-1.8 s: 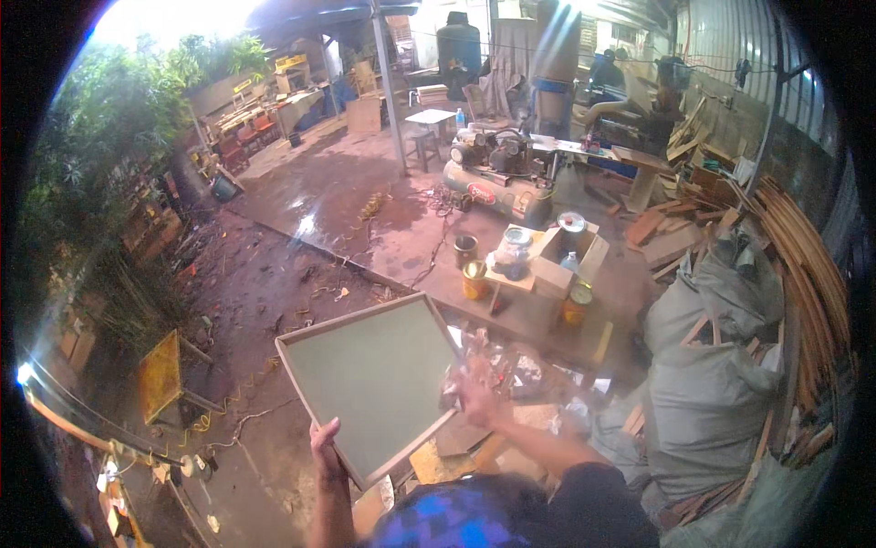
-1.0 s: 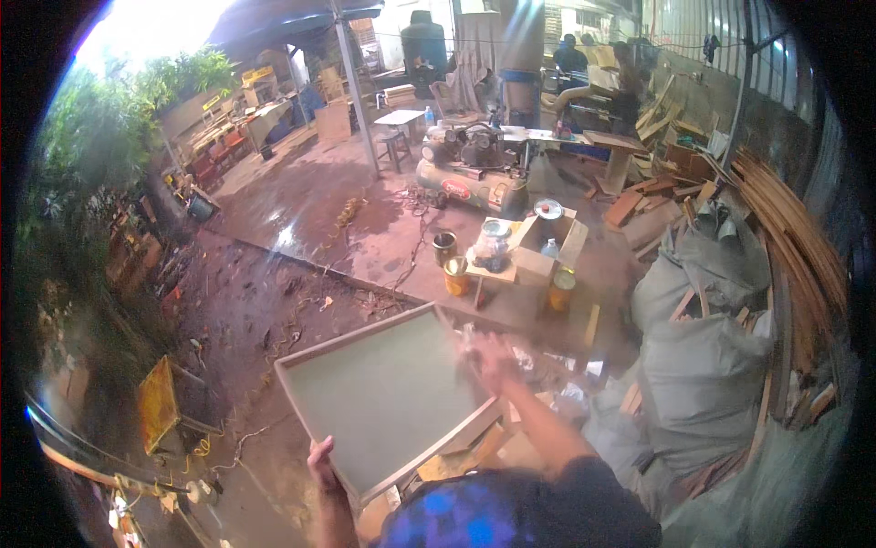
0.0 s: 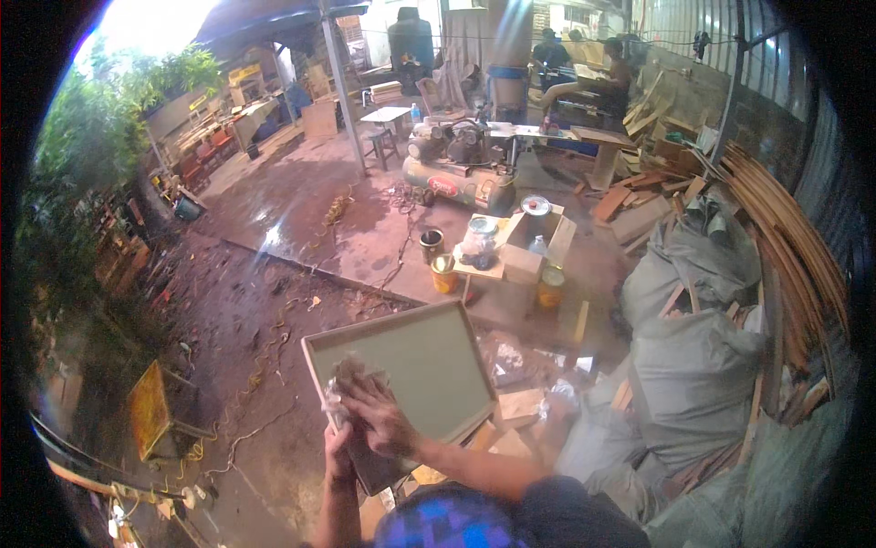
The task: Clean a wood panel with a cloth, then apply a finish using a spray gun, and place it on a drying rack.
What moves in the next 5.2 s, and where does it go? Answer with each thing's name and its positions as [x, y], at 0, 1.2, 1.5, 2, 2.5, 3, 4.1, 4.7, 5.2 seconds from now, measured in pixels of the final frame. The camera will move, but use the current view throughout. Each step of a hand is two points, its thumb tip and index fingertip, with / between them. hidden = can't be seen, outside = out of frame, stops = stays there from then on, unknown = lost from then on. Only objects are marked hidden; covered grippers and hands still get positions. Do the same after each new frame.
shallow rectangular wooden tray panel: [402, 388] [427, 390] [427, 402] [424, 412] [366, 392] [370, 398] outside hidden hidden
crumpled white cloth: [345, 388] [381, 366] [382, 334] [497, 324] [454, 383] [407, 367] [345, 479] hidden hidden
left hand: [349, 425]/[355, 405] [367, 421]/[377, 404] [375, 435]/[378, 412] [366, 447]/[371, 427] [303, 447]/[300, 435] [347, 462]/[336, 442] outside outside outside
right hand: [362, 418]/[342, 391] [388, 377]/[377, 348] [388, 347]/[378, 313] [497, 331]/[501, 319] [466, 389]/[453, 387] [421, 360]/[424, 351] [338, 475]/[340, 472] unknown

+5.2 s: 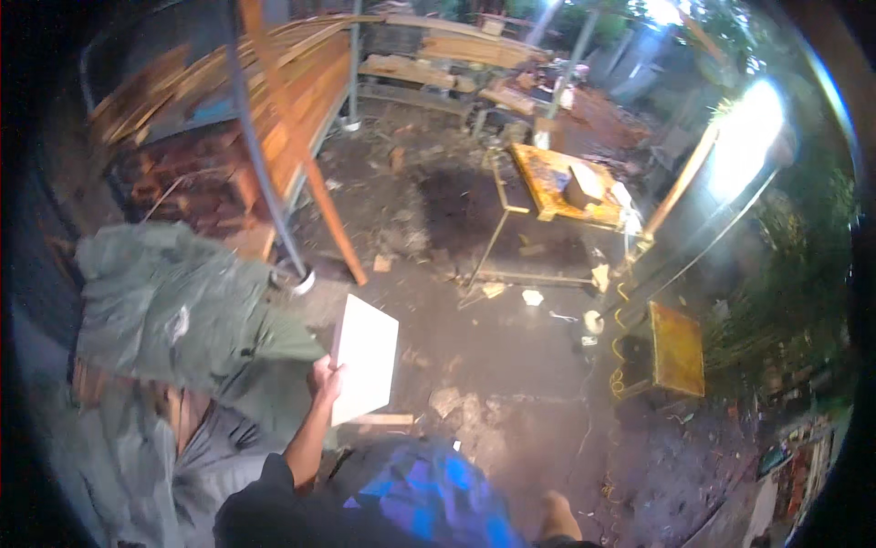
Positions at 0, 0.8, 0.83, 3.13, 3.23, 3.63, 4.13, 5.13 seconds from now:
shallow rectangular wooden tray panel: [365, 359] [544, 228] [545, 228] [617, 193] stops
left hand: [352, 363]/[346, 363] [486, 221]/[494, 232] [488, 219]/[496, 230] [568, 249]/[573, 259] [564, 253]/[569, 263] [570, 264]/[575, 276] [590, 289]/[587, 291] [658, 201]/[642, 210]
right hand: [538, 502]/[541, 501] [588, 332]/[571, 325] [595, 321]/[579, 314] [467, 372]/[462, 376] [448, 352]/[445, 355] [488, 350]/[480, 356] [490, 388]/[484, 394] [440, 385]/[437, 388]

